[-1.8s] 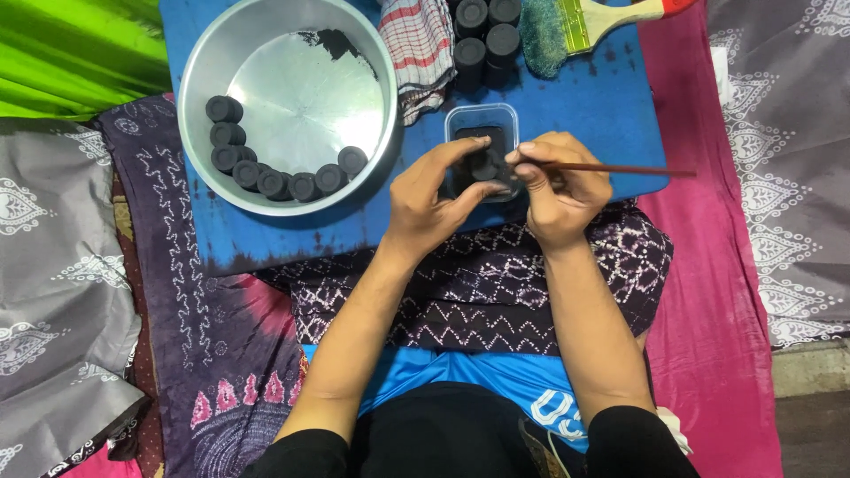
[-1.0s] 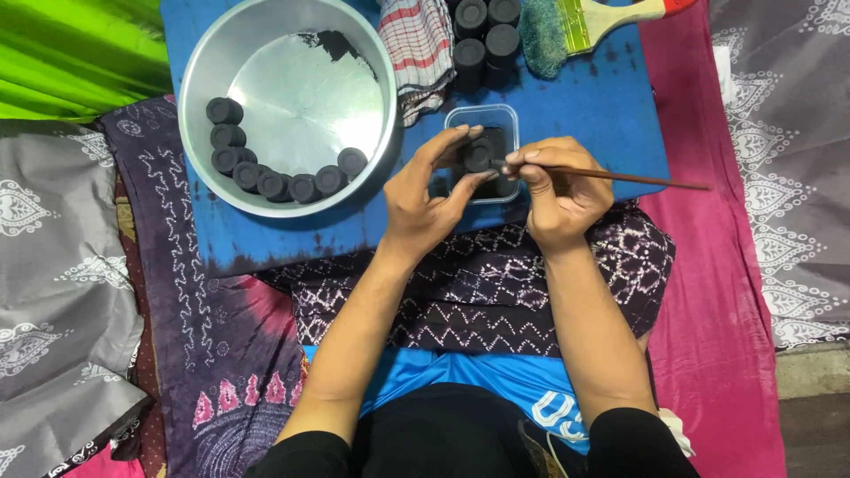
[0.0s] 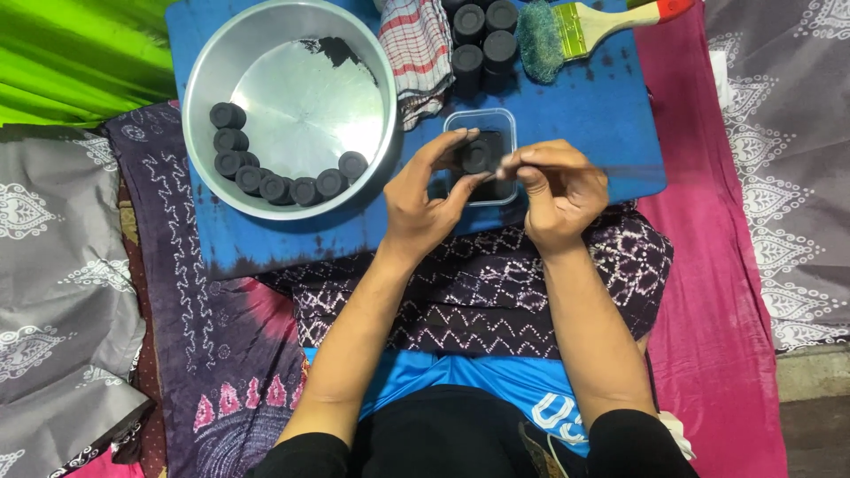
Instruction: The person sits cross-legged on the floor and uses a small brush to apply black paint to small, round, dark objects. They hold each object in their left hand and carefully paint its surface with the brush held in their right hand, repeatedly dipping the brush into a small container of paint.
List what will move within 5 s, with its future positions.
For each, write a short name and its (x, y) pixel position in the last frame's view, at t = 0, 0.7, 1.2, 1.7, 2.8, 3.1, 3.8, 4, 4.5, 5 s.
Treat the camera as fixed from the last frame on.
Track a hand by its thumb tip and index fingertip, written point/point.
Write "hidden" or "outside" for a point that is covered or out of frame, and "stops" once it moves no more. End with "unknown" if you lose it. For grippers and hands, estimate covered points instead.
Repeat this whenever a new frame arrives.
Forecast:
thin brown-handled paintbrush: (595, 169) (576, 183) (569, 193) (573, 187) (594, 171) (596, 173) (606, 145) (603, 151) (614, 159) (586, 183)
left hand: (481, 163)/(461, 129) (481, 166)/(461, 129) (481, 165)/(458, 125) (483, 166)/(463, 125) (487, 168)/(469, 129) (487, 166)/(467, 128) (484, 169)/(468, 137) (489, 176)/(481, 140) (494, 177)/(492, 136) (492, 174)/(482, 130)
right hand: (518, 164)/(519, 162) (504, 173)/(510, 171) (501, 169)/(505, 167) (495, 176)/(500, 172) (526, 162)/(521, 161) (528, 161)/(525, 161) (553, 135)/(546, 140) (553, 139)/(548, 144) (560, 149)/(558, 153) (519, 168)/(526, 170)

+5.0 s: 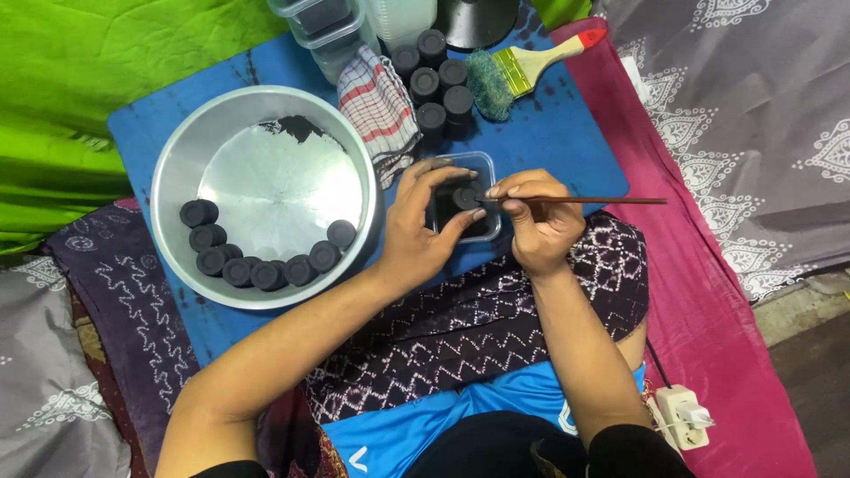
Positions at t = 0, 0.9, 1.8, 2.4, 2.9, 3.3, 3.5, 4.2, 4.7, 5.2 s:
thin brown-handled paintbrush: (571, 199) (572, 206) (572, 212) (562, 223) (558, 227) (554, 230) (553, 229) (545, 238) (547, 236) (565, 225)
right hand: (507, 198)/(511, 197) (505, 208)/(506, 197) (503, 207)/(504, 197) (495, 209)/(497, 205) (494, 204)/(496, 204) (493, 207)/(496, 210) (496, 209)/(500, 208) (482, 221)/(489, 221) (487, 216)/(493, 215) (495, 216)/(499, 210)

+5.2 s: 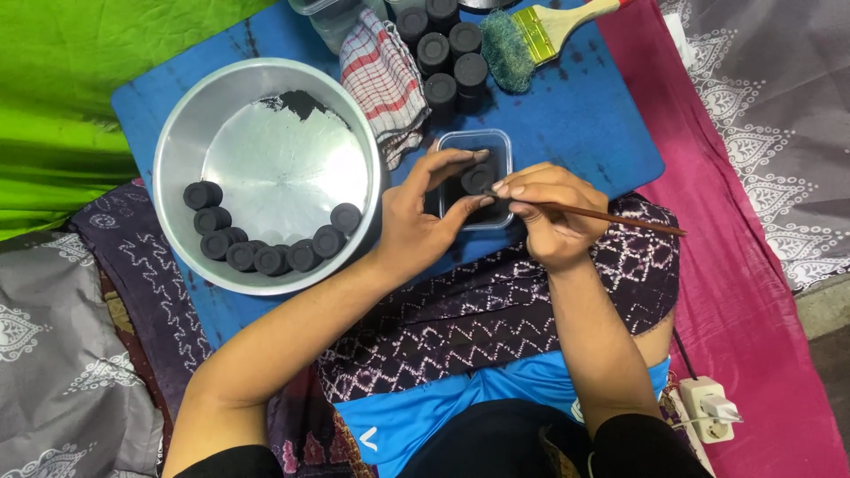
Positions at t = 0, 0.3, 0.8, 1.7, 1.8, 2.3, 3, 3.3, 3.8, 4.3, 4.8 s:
thin brown-handled paintbrush: (584, 212) (593, 210) (594, 208) (583, 217) (589, 202) (576, 212) (560, 230) (559, 227) (563, 226) (569, 220) (576, 216)

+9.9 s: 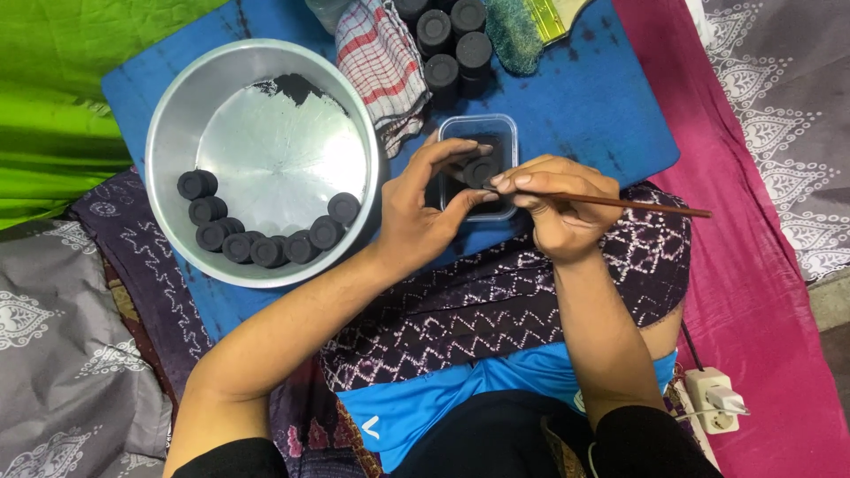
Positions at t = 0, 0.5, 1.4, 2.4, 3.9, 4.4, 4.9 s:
thin brown-handled paintbrush: (596, 200) (601, 200) (589, 213) (579, 212) (559, 203) (570, 189) (647, 146)
round black charcoal disc: (481, 171) (477, 171) (480, 172) (476, 167) (467, 160) stops
right hand: (513, 194)/(515, 187) (520, 194)/(520, 185) (508, 196)/(511, 195) (503, 194)/(507, 191) (496, 174)/(496, 178) (508, 171)/(510, 169) (588, 144)/(588, 134)

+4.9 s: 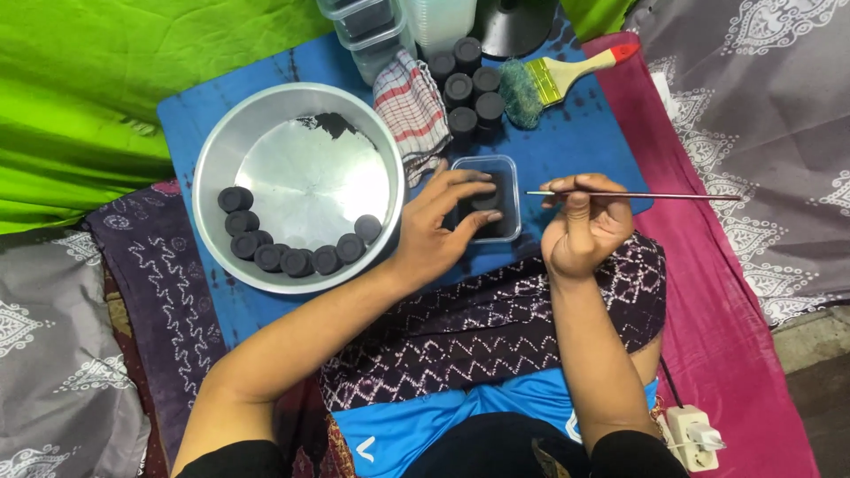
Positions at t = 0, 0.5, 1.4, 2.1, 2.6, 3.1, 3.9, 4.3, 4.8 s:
thin brown-handled paintbrush: (634, 195) (627, 201) (606, 213) (605, 213) (607, 215) (595, 216) (589, 232) stops
left hand: (497, 212)/(492, 187) (491, 201)/(487, 193) (503, 218)/(482, 214) (501, 218)/(493, 201) (503, 219)/(500, 197) (499, 221)/(494, 191) (503, 226)/(482, 190) (503, 227)/(482, 198) (499, 225)/(477, 199)
right hand: (584, 191)/(584, 183) (574, 194)/(575, 190) (551, 205)/(558, 205) (549, 206)/(557, 205) (553, 206)/(561, 205) (541, 210)/(545, 206) (540, 222)/(543, 218) (542, 225)/(546, 221) (536, 230)/(540, 228)

